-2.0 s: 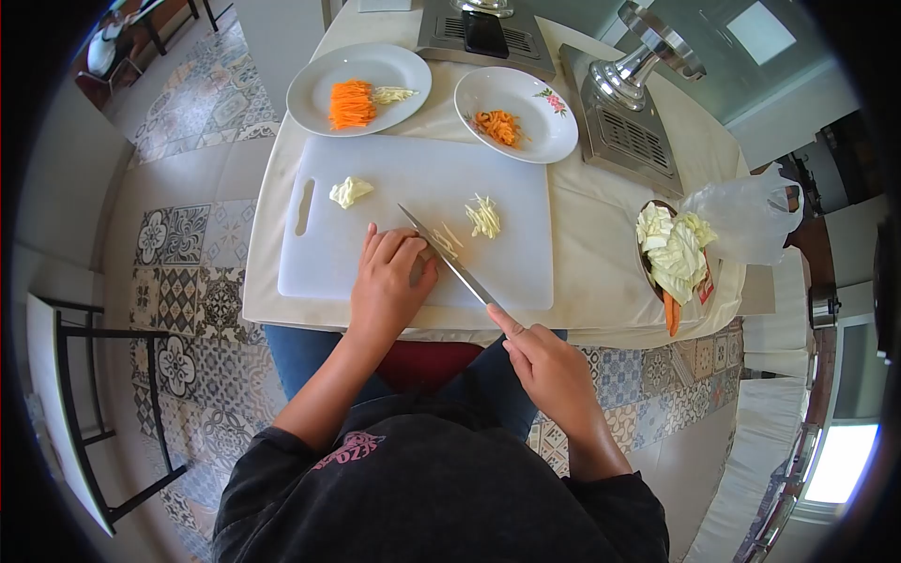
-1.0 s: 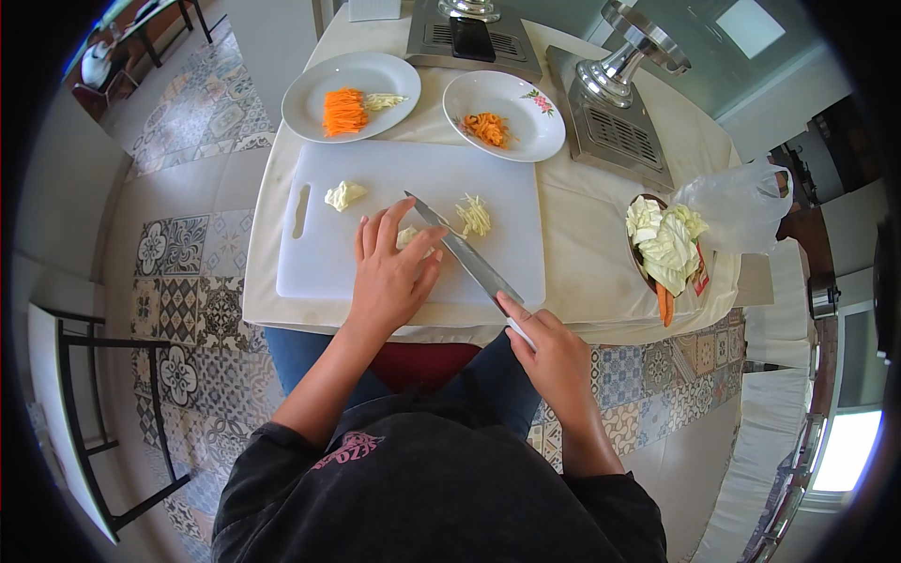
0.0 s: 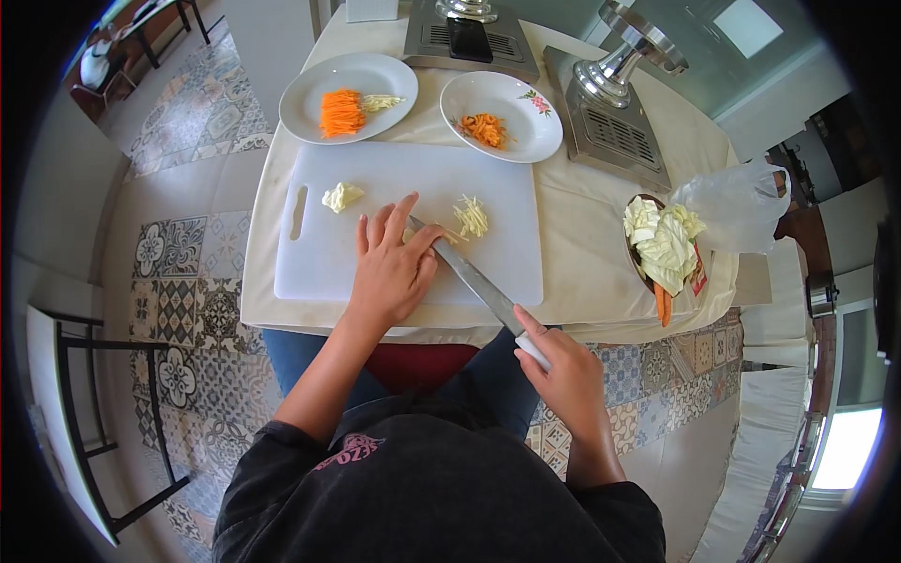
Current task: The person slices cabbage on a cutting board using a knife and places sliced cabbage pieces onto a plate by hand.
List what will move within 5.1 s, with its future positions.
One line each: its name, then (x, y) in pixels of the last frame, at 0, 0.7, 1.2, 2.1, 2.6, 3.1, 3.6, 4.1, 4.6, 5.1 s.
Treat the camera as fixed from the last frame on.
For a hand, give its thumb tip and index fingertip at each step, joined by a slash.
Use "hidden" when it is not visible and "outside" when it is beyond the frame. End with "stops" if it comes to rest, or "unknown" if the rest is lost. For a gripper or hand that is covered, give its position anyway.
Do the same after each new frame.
kitchen knife with white handle: (480, 284) (507, 281) (492, 282) (471, 274) (447, 278) (445, 276) (448, 278) (443, 268) (457, 288) (426, 254)
left hand: (426, 253)/(437, 230) (402, 262)/(400, 239) (408, 268)/(407, 243) (409, 266)/(407, 241) (407, 267)/(405, 244) (406, 266)/(404, 242) (408, 266)/(404, 243) stops
right hand: (520, 352)/(518, 305) (540, 343)/(549, 290) (528, 347)/(534, 294) (511, 343)/(507, 296) (493, 352)/(478, 307) (491, 349)/(477, 306) (493, 349)/(479, 303) (489, 345)/(475, 294) (505, 365)/(489, 315) (467, 329)/(451, 279)

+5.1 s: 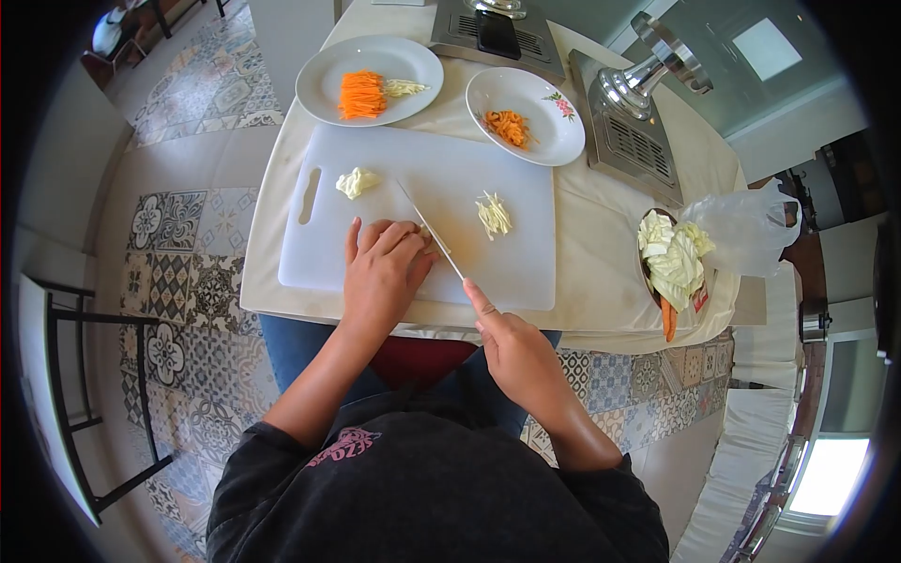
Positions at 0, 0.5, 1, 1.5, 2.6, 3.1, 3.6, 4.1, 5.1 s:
kitchen knife with white handle: (443, 251) (462, 276) (496, 269) (485, 269) (457, 278) (464, 295) (452, 264) (466, 291) (470, 303)
right hand: (479, 331)/(468, 279) (507, 356)/(493, 307) (524, 340)/(516, 298) (523, 341)/(513, 301) (487, 356)/(485, 307) (493, 378)/(490, 326) (482, 343)/(479, 291) (504, 373)/(497, 320) (502, 385)/(497, 338)

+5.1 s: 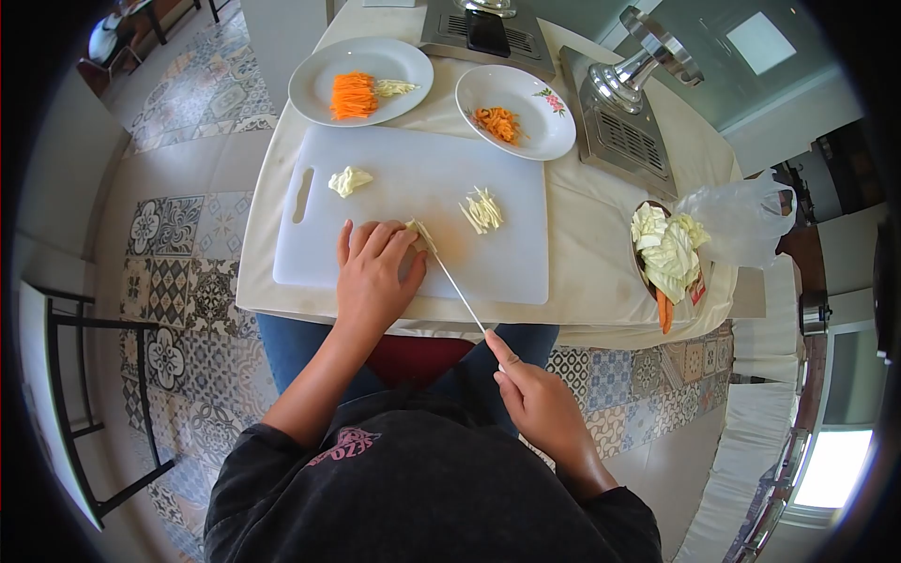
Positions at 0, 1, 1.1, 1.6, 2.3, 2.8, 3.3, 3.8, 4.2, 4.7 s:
kitchen knife with white handle: (462, 297) (491, 263) (491, 263) (477, 270) (449, 276) (460, 287) (446, 258) (476, 309) (463, 289) (500, 270)
right hand: (496, 379)/(489, 331) (518, 342)/(516, 296) (517, 344)/(515, 297) (506, 351)/(503, 304) (485, 357)/(479, 308) (504, 370)/(496, 321) (482, 333)/(475, 284) (522, 395)/(512, 347) (503, 368)/(495, 322) (527, 351)/(526, 305)

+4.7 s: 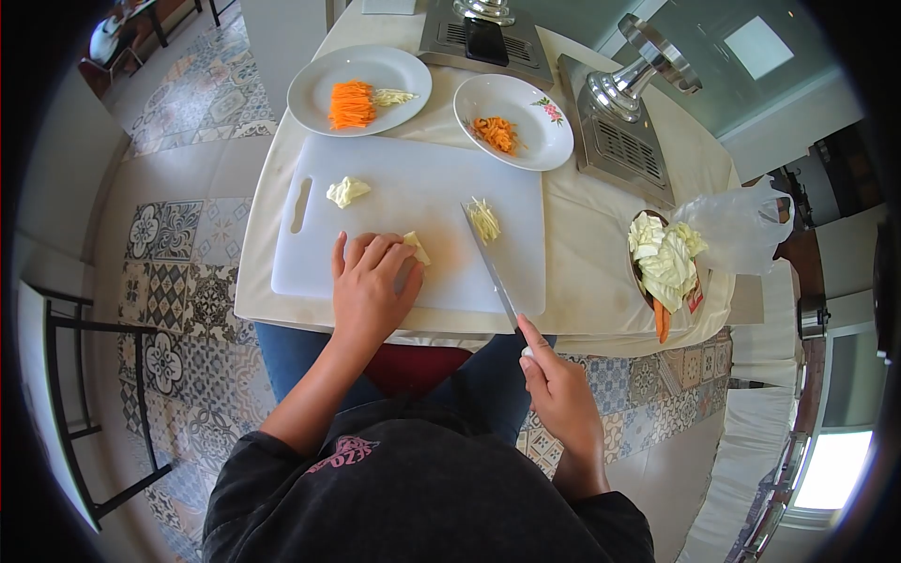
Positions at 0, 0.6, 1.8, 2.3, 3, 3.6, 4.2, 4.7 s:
kitchen knife with white handle: (497, 281) (484, 284) (452, 298) (443, 283) (443, 294) (491, 284) (456, 297) (445, 293)
right hand: (524, 362)/(523, 316) (513, 364)/(511, 317) (490, 380)/(482, 326) (479, 362)/(472, 310) (479, 377)/(471, 328) (518, 369)/(517, 322) (490, 376)/(484, 327) (480, 373)/(473, 324)

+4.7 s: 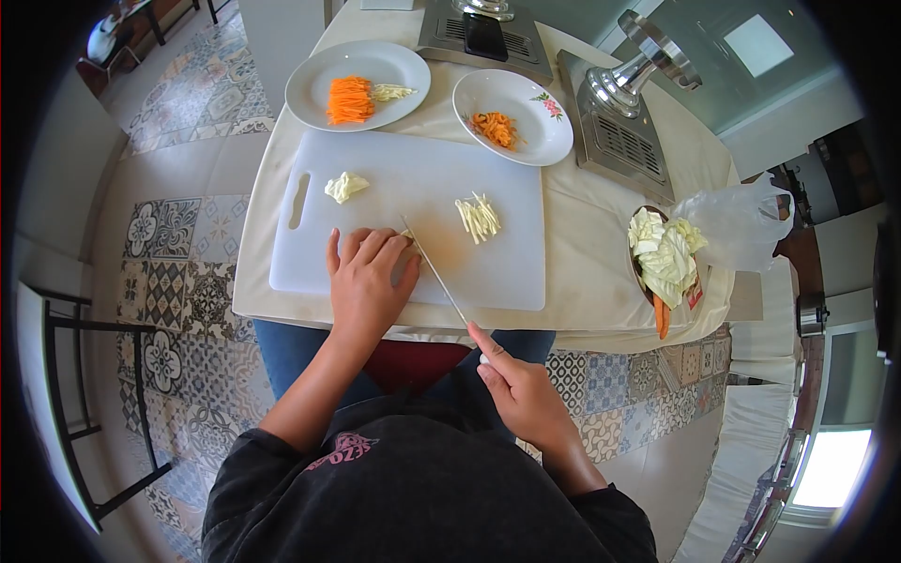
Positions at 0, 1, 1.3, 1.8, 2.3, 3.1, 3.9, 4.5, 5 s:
kitchen knife with white handle: (445, 289) (438, 277) (429, 260) (449, 297) (429, 262) (432, 275) (492, 292) (495, 293) (453, 286)
right hand: (480, 369)/(473, 320) (475, 355)/(467, 306) (465, 330)/(458, 283) (488, 377)/(480, 328) (462, 336)/(455, 288) (470, 359)/(461, 310) (523, 375)/(521, 330) (523, 376)/(521, 328) (489, 366)/(480, 318)

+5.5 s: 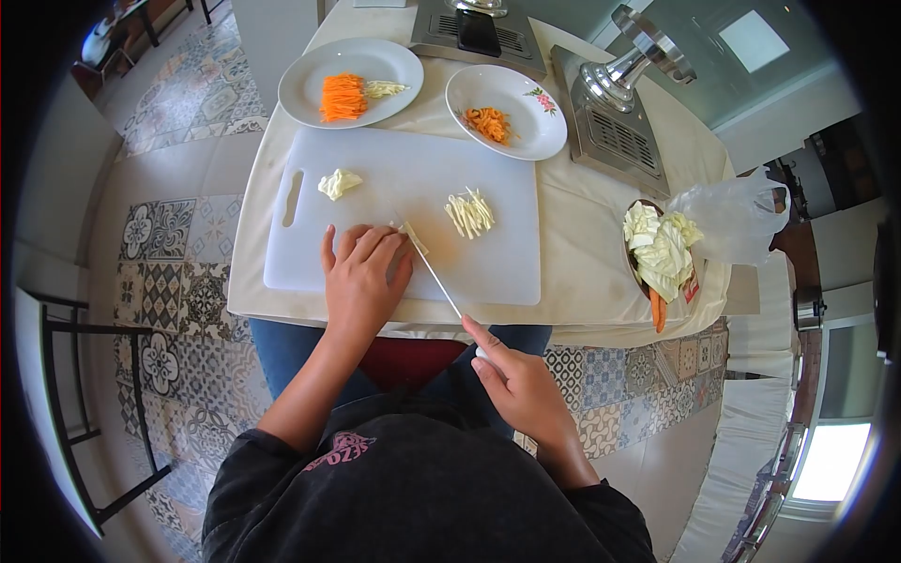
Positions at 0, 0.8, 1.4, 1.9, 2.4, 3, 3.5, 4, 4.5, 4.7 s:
kitchen knife with white handle: (441, 286) (449, 281) (448, 280) (439, 271) (456, 294) (484, 277) (483, 284) (491, 278) (520, 273) (520, 275)
left hand: (400, 256)/(400, 239) (402, 255)/(402, 239) (403, 257)/(404, 237) (402, 256)/(402, 239) (402, 256)/(402, 240) (430, 256)/(446, 233) (446, 239)/(451, 220) (377, 210)/(371, 204) (445, 213)/(440, 210) (441, 215)/(443, 210)
right hand: (477, 362)/(467, 315) (489, 355)/(478, 307) (491, 353)/(478, 308) (480, 347)/(469, 302) (502, 371)/(490, 329) (510, 354)/(498, 314) (511, 359)/(499, 321) (516, 362)/(513, 324) (539, 362)/(540, 323) (537, 364)/(538, 324)

